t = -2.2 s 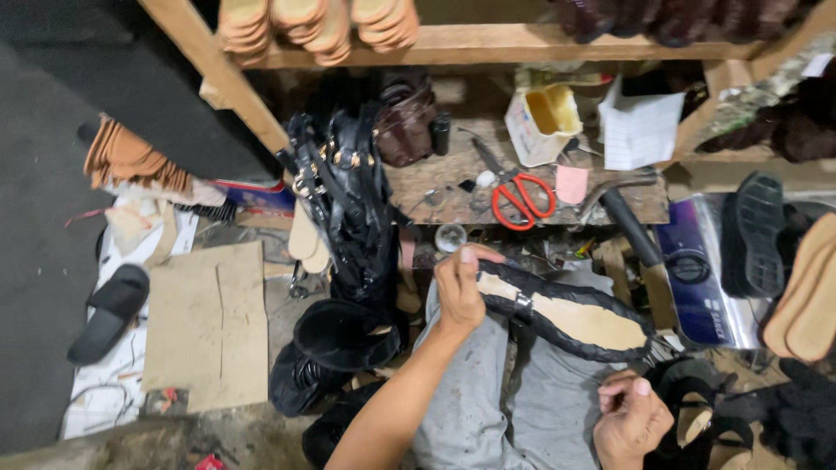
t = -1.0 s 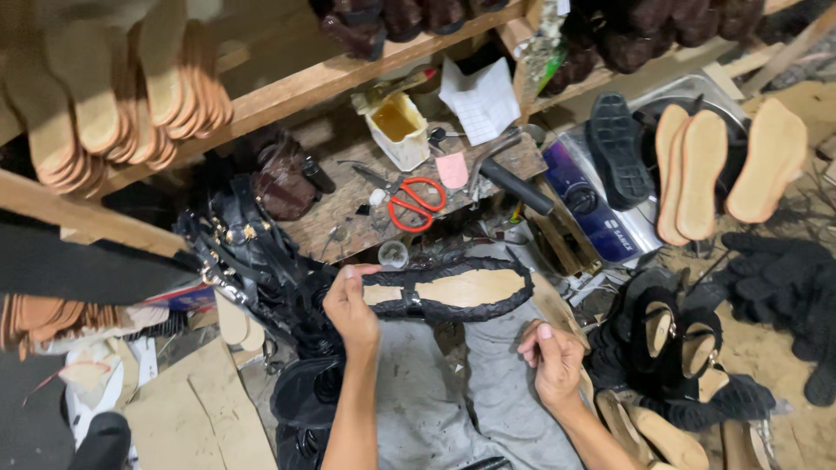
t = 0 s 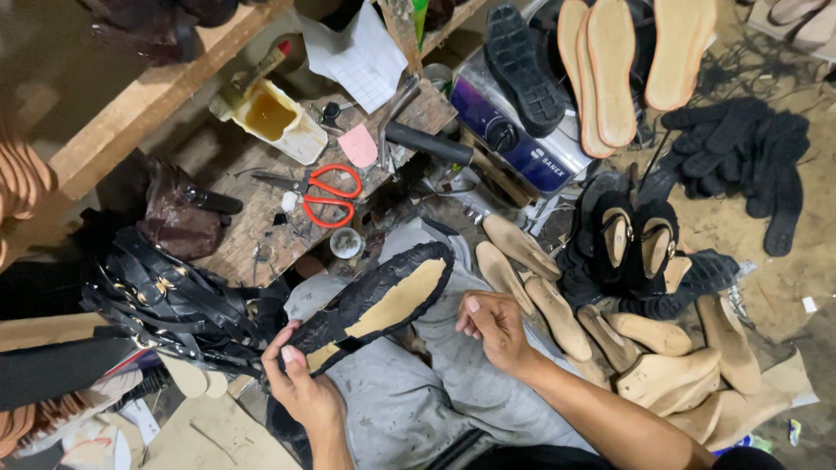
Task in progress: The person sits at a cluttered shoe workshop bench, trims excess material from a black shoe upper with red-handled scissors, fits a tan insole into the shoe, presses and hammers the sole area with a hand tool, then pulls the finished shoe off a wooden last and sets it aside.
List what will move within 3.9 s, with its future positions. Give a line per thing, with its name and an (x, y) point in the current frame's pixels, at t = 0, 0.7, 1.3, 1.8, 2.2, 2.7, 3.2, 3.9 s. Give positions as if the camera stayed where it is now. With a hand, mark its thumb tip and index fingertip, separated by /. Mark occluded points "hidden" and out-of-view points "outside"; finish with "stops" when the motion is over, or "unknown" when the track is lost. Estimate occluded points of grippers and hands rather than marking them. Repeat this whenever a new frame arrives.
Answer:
black lace shoe on a last: (372, 307) (370, 303) (373, 296) (394, 292) (384, 326) (345, 380) (351, 369) (347, 360)
left hand: (287, 350)/(290, 331) (289, 346)/(291, 332) (291, 337)/(292, 324) (331, 325)/(322, 315) (330, 351)/(316, 341) (296, 401)/(274, 392) (304, 395)/(294, 382) (284, 391)/(260, 374)
right hand: (473, 299)/(465, 330) (470, 296)/(463, 326) (467, 290)/(461, 317) (502, 273)/(495, 301) (518, 291)/(509, 299) (485, 305)/(485, 287) (512, 298)/(554, 261) (474, 314)/(469, 285)

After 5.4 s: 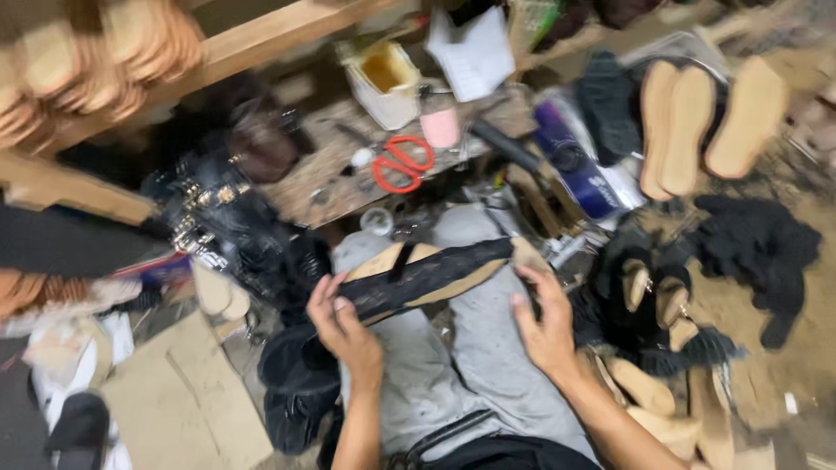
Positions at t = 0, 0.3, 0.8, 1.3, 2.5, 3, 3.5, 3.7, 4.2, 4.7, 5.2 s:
black lace shoe on a last: (421, 278) (423, 278) (412, 284) (395, 295) (391, 332) (414, 294) (447, 272) (440, 273) (424, 253) (438, 255) (449, 265)
left hand: (339, 303)/(326, 279) (344, 299)/(338, 272) (341, 305)/(351, 281) (325, 328)/(331, 304) (301, 367)/(315, 336) (325, 314)/(343, 294) (355, 282)/(368, 268) (360, 288)/(364, 268) (345, 241)/(342, 234) (348, 240)/(361, 230) (379, 306)/(407, 287)
right hand: (525, 294)/(538, 266) (526, 290)/(526, 269) (558, 329)/(552, 323) (579, 368)/(574, 356) (481, 461)/(471, 449) (490, 418)/(484, 412) (510, 360)/(503, 350) (453, 414)/(450, 402) (452, 337)/(446, 326) (510, 256)/(519, 228) (500, 209)/(499, 172)

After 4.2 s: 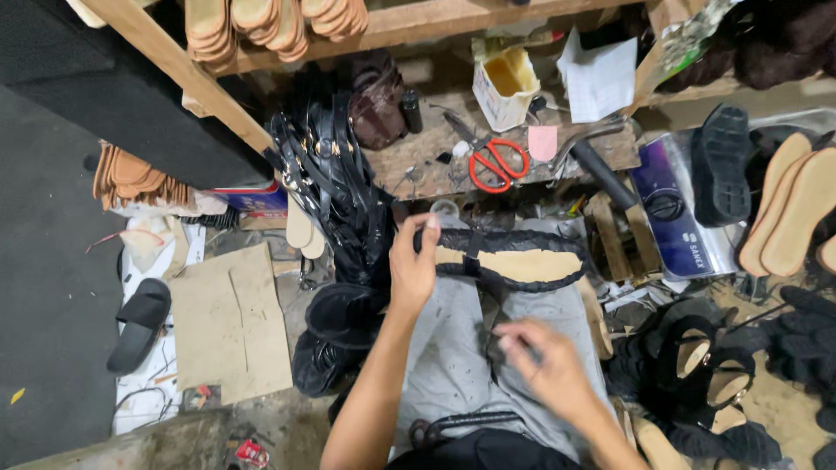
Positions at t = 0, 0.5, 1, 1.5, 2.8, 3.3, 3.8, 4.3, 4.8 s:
black lace shoe on a last: (503, 258) (515, 263) (532, 276) (509, 269) (674, 399) outside (758, 459) (757, 436) (758, 433)
left hand: (435, 226)/(432, 219) (435, 226)/(447, 221) (448, 294)/(476, 285) (417, 270)/(436, 265) (443, 294)/(449, 273) (461, 300)/(466, 279) (471, 294)/(477, 275) (471, 292)/(478, 273) (467, 289)/(475, 269)
right hand: (507, 343)/(503, 332) (585, 287)/(600, 262) (597, 238)/(605, 203) (587, 268)/(594, 237) (677, 421)/(654, 399) outside (752, 450)/(766, 454) (746, 439)/(755, 440) (745, 424)/(770, 426)

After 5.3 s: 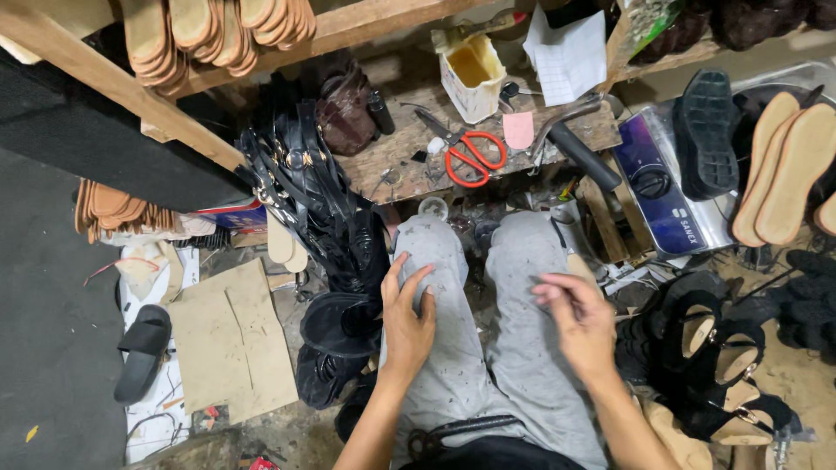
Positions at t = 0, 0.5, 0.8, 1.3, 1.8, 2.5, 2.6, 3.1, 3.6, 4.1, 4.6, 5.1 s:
black laced sneaker upper: (352, 265) (352, 265) (352, 265) (352, 265) (352, 265) (295, 297) (295, 297) (298, 288) (305, 285) stops
left hand: (429, 293)/(430, 267) (383, 262)/(375, 238) (316, 225)/(303, 204) (445, 283)/(425, 249) (406, 263)/(378, 247) (331, 302)/(320, 308) (334, 301)/(317, 303) (362, 280)/(343, 267) (393, 288)/(390, 283) (392, 289)/(387, 278) (383, 281)/(379, 271) (356, 307)/(339, 297)
right hand: (553, 288)/(545, 277) (521, 281)/(515, 274) (525, 276)/(518, 268) (534, 275)/(529, 269) (552, 272)/(545, 272) (538, 264)/(530, 265) (538, 266)/(532, 266) (562, 272)/(554, 272) (578, 289)/(582, 285) (609, 303)/(607, 303) (576, 286)/(573, 285) (556, 272)/(547, 274)

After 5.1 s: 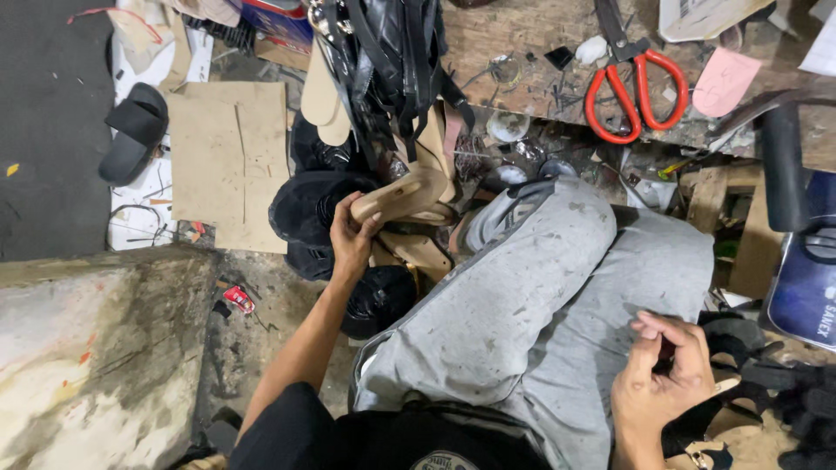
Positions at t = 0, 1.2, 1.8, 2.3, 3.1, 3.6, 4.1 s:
wooden shoe last: (398, 197) (584, 312) (596, 271) (589, 261) (604, 296) (603, 290) (689, 356)
tan insole with orange edge: hidden outside outside outside outside outside (598, 198)
left hand: (378, 213)/(362, 192) (483, 331)/(484, 300) (492, 232)/(486, 202) (435, 80)/(444, 54) (564, 269)/(588, 252) (562, 259)/(580, 243) (596, 330)/(596, 220)
right hand: (654, 323)/(642, 318) (621, 366)/(652, 317) (650, 332)/(721, 309) (637, 326)/(717, 301) (806, 378)/outside outside (633, 410)/(705, 373)

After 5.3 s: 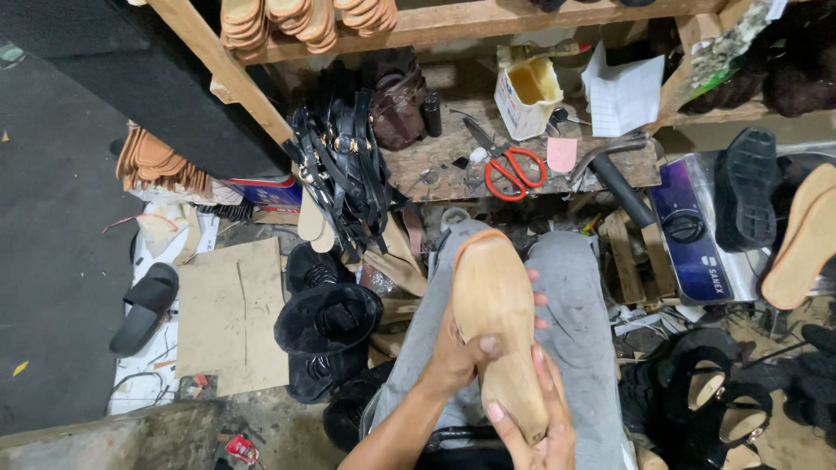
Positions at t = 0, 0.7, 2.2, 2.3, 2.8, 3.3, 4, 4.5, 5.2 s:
wooden shoe last: (500, 333) (483, 299) (473, 279) (487, 292) (499, 323) (512, 289) (525, 269) (507, 273) (485, 262)
tan insole with orange edge: (481, 239) hidden hidden hidden (473, 243) (476, 247) (531, 249) (505, 249) (479, 235)
left hand: (479, 332)/(509, 259) (448, 242)/(505, 242) (448, 247)/(493, 225) (431, 254)/(495, 224) (428, 297)/(503, 241) (522, 304)/(503, 218) (526, 263)/(569, 216) (459, 276)/(450, 229) (439, 274)/(430, 235)
right hand: (495, 407)/(535, 351) (549, 378)/(541, 321) (524, 385)/(503, 334) (522, 402)/(505, 336) (529, 426)/(514, 340) (547, 395)/(515, 333) (559, 315)/(537, 265) (541, 308)/(495, 257) (558, 154)/(551, 145)

